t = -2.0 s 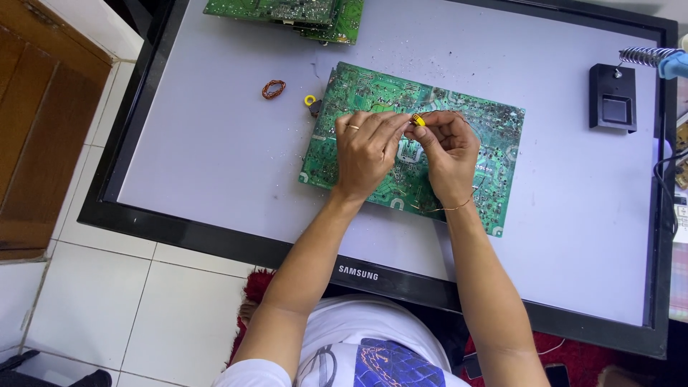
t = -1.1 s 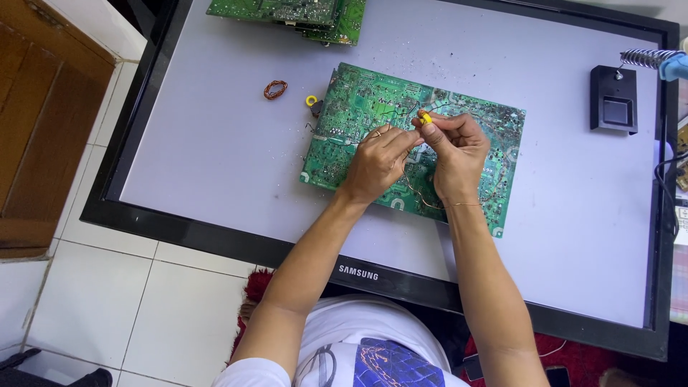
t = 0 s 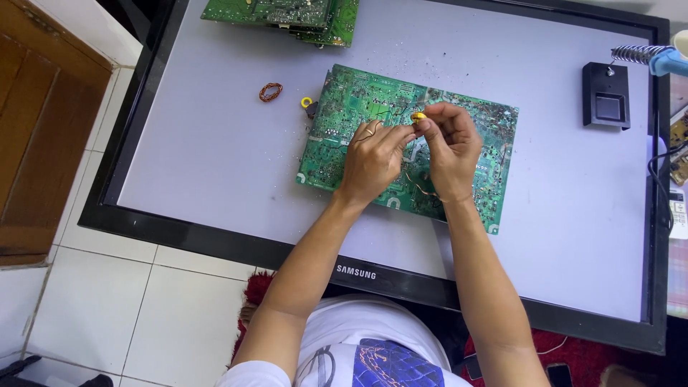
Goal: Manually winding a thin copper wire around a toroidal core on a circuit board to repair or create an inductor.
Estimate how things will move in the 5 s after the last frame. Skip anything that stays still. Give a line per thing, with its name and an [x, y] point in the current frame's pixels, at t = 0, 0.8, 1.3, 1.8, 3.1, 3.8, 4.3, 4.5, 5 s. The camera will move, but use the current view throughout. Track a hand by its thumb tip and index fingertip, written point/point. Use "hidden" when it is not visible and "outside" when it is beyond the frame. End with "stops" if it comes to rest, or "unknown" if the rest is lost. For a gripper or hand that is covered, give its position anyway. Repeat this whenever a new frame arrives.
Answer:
long thin copper wire: [409, 167] [418, 161] [408, 163] [403, 164] [424, 159] [430, 156] [409, 137] [411, 141] [411, 135]
left hand: [413, 135]/[416, 131] [407, 131]/[412, 132] [397, 123]/[403, 120] [401, 125]/[404, 123] [404, 138]/[415, 138] [411, 129]/[416, 137] [407, 135]/[405, 145] [400, 133]/[400, 141] [407, 132]/[406, 97]
right hand: [423, 120]/[430, 110] [427, 119]/[429, 110] [416, 126]/[422, 115] [410, 130]/[417, 118] [428, 122]/[432, 118] [427, 122]/[436, 118] [423, 122]/[430, 114] [413, 125]/[422, 117] [416, 126]/[423, 118]

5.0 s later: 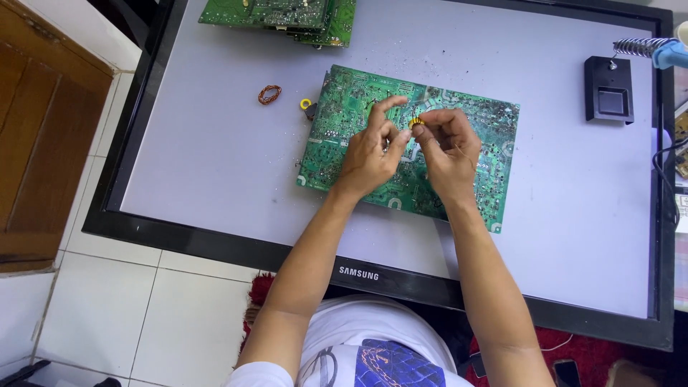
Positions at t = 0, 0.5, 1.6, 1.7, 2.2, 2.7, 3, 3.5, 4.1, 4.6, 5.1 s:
yellow toroidal core: [416, 123] [403, 133] [417, 127] [414, 130] [409, 134] [417, 134] [417, 143] [423, 111] [427, 110] [430, 111] [417, 117]
long thin copper wire: [411, 134] [386, 127] [435, 110] [434, 110] [426, 113] [398, 136] [402, 127] [440, 49] [433, 67] [430, 76] [421, 81]
left hand: [406, 132]/[404, 97] [403, 122]/[413, 116] [402, 118]/[400, 112] [399, 119]/[397, 117] [394, 111]/[393, 116] [378, 117]/[381, 100] [395, 128]/[391, 118] [383, 117]/[378, 92] [385, 120]/[392, 101] [370, 114]/[365, 86] [352, 114]/[352, 73]
right hand: [416, 125]/[422, 117] [404, 135]/[410, 126] [420, 124]/[423, 116] [419, 128]/[420, 120] [411, 130]/[416, 123] [419, 133]/[428, 125] [418, 140]/[429, 131] [424, 123]/[426, 100] [428, 114]/[428, 107] [433, 113]/[432, 109] [419, 122]/[421, 122]

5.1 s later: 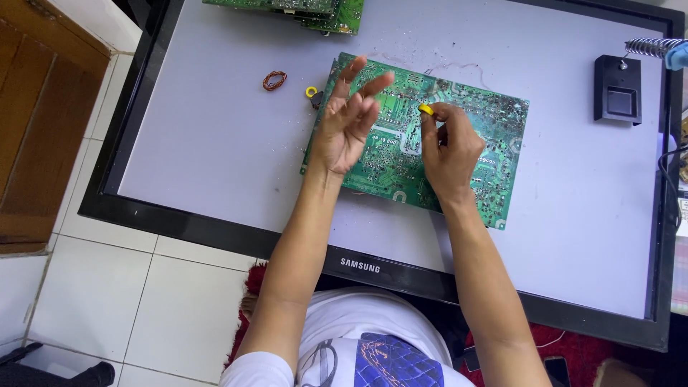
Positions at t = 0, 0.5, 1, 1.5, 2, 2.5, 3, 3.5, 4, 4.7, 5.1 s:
yellow toroidal core: [426, 109] [438, 108] [434, 109] [441, 105] [454, 102] [468, 100] [465, 99] [457, 105] [442, 110] [469, 100] [440, 108]
long thin copper wire: [432, 71] [457, 65] [448, 72] [446, 77] [447, 80] [507, 48] [505, 48] [484, 59] [466, 54] [443, 75] [460, 56]
left hand: [361, 103]/[362, 61] [296, 75]/[317, 69] [375, 95]/[346, 52] [421, 126]/[428, 121] [413, 135]/[397, 136] [409, 136]/[419, 133] [372, 129]/[379, 72] [403, 159]/[441, 162] [426, 127]/[431, 111] [328, 93]/[344, 92] [357, 104]/[379, 97]
right hand: [428, 114]/[430, 114] [439, 112]/[440, 111] [437, 113]/[437, 111] [447, 107]/[445, 104] [460, 103]/[458, 101] [473, 103]/[473, 99] [468, 104]/[468, 105] [457, 109]/[458, 109] [443, 111]/[443, 114] [471, 104]/[474, 103] [442, 112]/[442, 114]

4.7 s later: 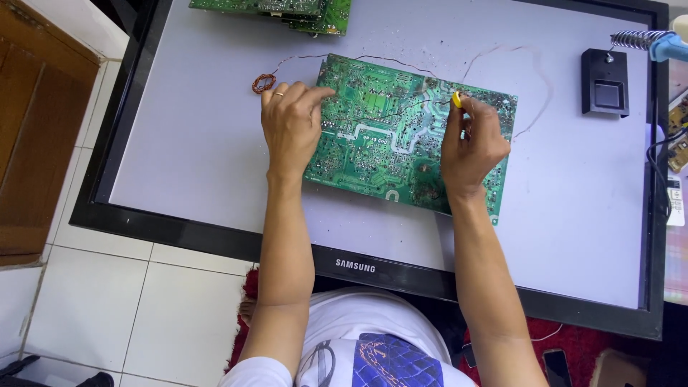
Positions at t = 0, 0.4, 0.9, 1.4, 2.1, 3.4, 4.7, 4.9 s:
yellow toroidal core: [457, 99] [429, 107] [421, 112] [413, 117] [419, 112] [396, 114] [402, 120] [401, 121]
long thin copper wire: [430, 74] [446, 55] [431, 64] [421, 65] [435, 63] [454, 86] [388, 88] [417, 134]
left hand: [316, 95]/[333, 94] [346, 105]/[368, 98] [411, 117]/[420, 101] [377, 107]/[406, 108] [388, 118]/[407, 106] [393, 114]/[390, 101] [399, 116]/[403, 105] [399, 117]/[403, 106]
right hand: [459, 102]/[462, 102] [431, 111]/[431, 113] [424, 116]/[424, 119] [416, 122]/[417, 126] [421, 116]/[424, 119] [402, 120]/[403, 104] [411, 117]/[405, 120] [410, 117]/[403, 121]

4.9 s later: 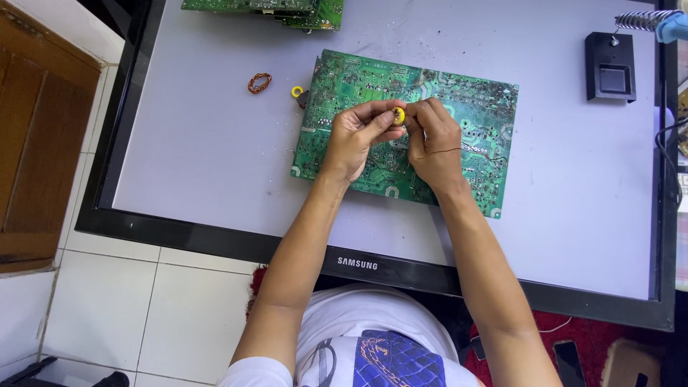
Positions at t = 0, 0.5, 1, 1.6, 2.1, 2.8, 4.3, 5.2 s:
yellow toroidal core: [398, 116] [392, 111] [393, 120] [394, 111] [399, 121] [400, 122] [387, 101] [387, 103]
long thin copper wire: [414, 129] [383, 60] [394, 65] [365, 91] [441, 73] [439, 74] [417, 66] [393, 65]
left hand: [395, 112]/[399, 101] [389, 113]/[389, 103] [393, 117]/[392, 110] [389, 112]/[388, 103] [393, 115]/[393, 116] [392, 115]/[391, 115] [376, 100]/[373, 99] [385, 107]/[381, 104]
right hand: [406, 112]/[400, 116] [412, 104]/[402, 102] [413, 106]/[401, 113] [416, 105]/[422, 93] [426, 81]/[419, 87] [406, 99]/[406, 99] [383, 111]/[390, 110] [389, 104]/[389, 108]

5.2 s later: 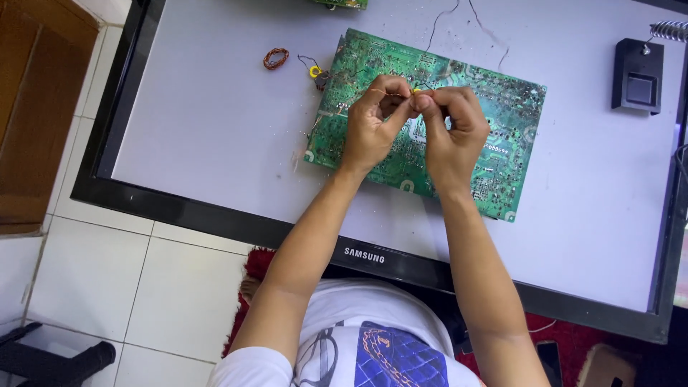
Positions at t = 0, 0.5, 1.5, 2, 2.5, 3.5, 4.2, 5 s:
yellow toroidal core: [416, 92] [421, 97] [411, 92] [409, 90] [399, 83] [412, 93] stops
long thin copper wire: [428, 52] [450, 63] [439, 79] [446, 43] [461, 101] [436, 2] [475, 35] [570, 6]
left hand: [412, 97]/[409, 93] [416, 97]/[420, 86] [408, 92]/[405, 90] [407, 88]/[397, 90] [397, 84]/[391, 79] [407, 95]/[405, 79] [411, 88]/[416, 77] [407, 91]/[413, 87]
right hand: [419, 94]/[418, 98] [441, 85]/[432, 109] [481, 88]/[440, 100] [407, 122]/[401, 115] [455, 128]/[416, 127] [482, 112]/[461, 128] [426, 120]/[415, 100] [496, 131]/[480, 138]

